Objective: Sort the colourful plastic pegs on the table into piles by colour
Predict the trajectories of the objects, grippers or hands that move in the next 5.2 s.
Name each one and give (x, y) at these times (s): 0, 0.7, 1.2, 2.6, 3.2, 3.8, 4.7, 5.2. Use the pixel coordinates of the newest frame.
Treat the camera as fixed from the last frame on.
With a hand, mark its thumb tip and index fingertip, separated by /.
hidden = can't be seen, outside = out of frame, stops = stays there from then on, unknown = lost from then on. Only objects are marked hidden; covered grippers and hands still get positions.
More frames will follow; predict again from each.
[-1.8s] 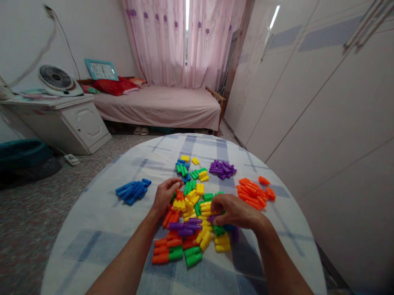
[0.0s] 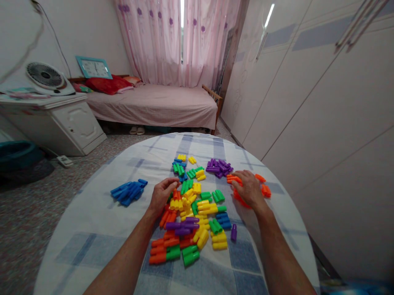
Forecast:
purple double peg: (253, 184) (253, 184) (253, 184) (253, 184) (253, 184) (253, 184) (253, 184) (265, 185)
purple single peg: (234, 232) (234, 232) (234, 232) (228, 195) (223, 182) (219, 183) (216, 178) (216, 178)
right hand: (236, 181)/(232, 175) (232, 182)/(229, 177) (219, 192)/(216, 187) (230, 200)/(223, 192) (224, 187)/(221, 179) (223, 187)/(219, 180) (235, 181)/(233, 177) (262, 183)/(265, 179)

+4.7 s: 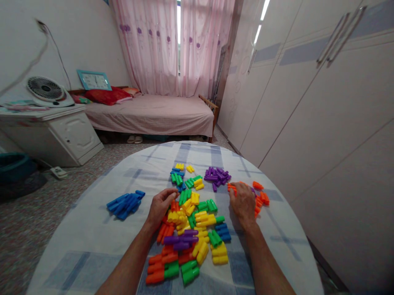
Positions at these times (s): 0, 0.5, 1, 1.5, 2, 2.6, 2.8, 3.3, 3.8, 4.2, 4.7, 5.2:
purple double peg: (252, 191) (262, 193) (257, 191) (255, 191) (254, 193) (219, 190) (217, 188) (217, 184) stops
right hand: (233, 190)/(231, 185) (260, 191)/(262, 187) (255, 191)/(260, 189) (253, 193)/(256, 189) (254, 194)/(257, 188) (221, 194)/(221, 188) (222, 192)/(220, 183) (216, 195)/(213, 191) (213, 196)/(210, 195) (201, 188)/(198, 177) (194, 189)/(187, 182) (193, 189)/(188, 182)

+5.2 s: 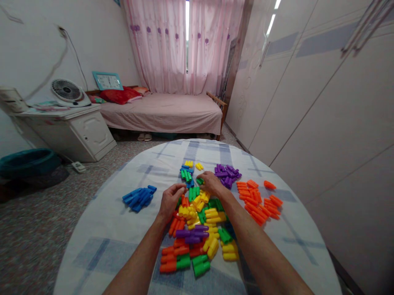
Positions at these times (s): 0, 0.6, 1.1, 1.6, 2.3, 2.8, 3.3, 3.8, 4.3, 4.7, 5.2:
green peg block: (200, 181) (204, 204) stops
green triple peg: (186, 175) (186, 175) (186, 175) (186, 175) (186, 175) (184, 174) (182, 194) (184, 196) (186, 195) (188, 194) (186, 196)
left hand: (185, 189)/(186, 187) (187, 189)/(187, 187) (186, 189)/(187, 187) (187, 189)/(187, 188) (185, 177)/(184, 173) (187, 178)/(183, 169) (181, 198)/(184, 185) (181, 191)/(185, 188) (180, 190)/(184, 187) (183, 192)/(187, 189) (182, 190)/(186, 190)
right hand: (202, 187)/(197, 179) (211, 201)/(208, 190) (223, 194)/(218, 193) stops

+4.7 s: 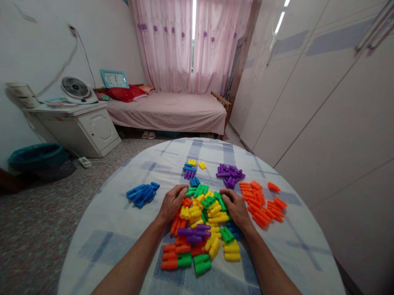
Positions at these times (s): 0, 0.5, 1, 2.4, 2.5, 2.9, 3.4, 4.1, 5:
right hand: (224, 196)/(220, 193) (224, 195)/(220, 193) (223, 195)/(220, 191) (222, 203)/(218, 198) (223, 201)/(218, 197) (224, 201)/(220, 196) (219, 209)/(217, 201) (224, 197)/(220, 195) (224, 197)/(220, 196)

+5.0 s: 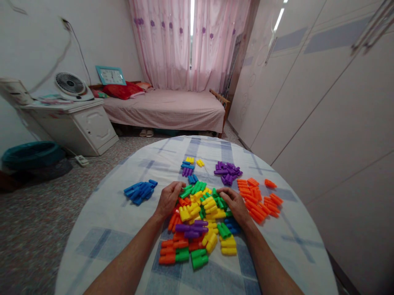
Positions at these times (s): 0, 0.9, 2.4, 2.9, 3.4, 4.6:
purple peg block: (183, 229) (192, 217) (204, 194) (201, 188) (185, 172) (189, 183)
purple double peg: (201, 227) (200, 217) (215, 193) (221, 189) (221, 188) (228, 178)
left hand: (182, 184)/(187, 187) (193, 219)/(195, 220) (203, 201)/(202, 188) (198, 194)/(200, 185) (184, 180)/(183, 173) (184, 185)/(185, 180)
right hand: (221, 194)/(218, 193) (220, 194)/(218, 193) (220, 193)/(219, 192) (226, 189)/(225, 188) (226, 189)/(226, 188) (233, 177)/(232, 176)

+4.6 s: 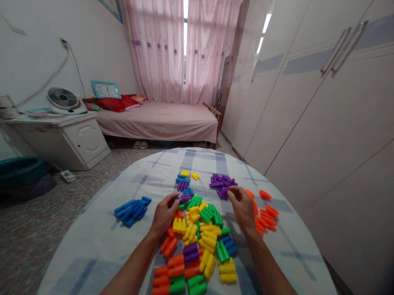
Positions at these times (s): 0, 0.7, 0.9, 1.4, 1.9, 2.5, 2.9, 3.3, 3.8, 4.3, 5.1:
purple double peg: (224, 192) (217, 185) (222, 184) (218, 186) (217, 183) (215, 180) (215, 180) (215, 180) hidden hidden hidden
right hand: (228, 191)/(228, 190) (217, 187)/(214, 186) (223, 183)/(221, 180) (221, 194)/(223, 184) (219, 188)/(221, 184) (211, 192)/(209, 192) (208, 192)/(206, 184) (215, 189)/(214, 193) (211, 190)/(208, 191) (210, 191)/(207, 186) (230, 186)/(232, 183)

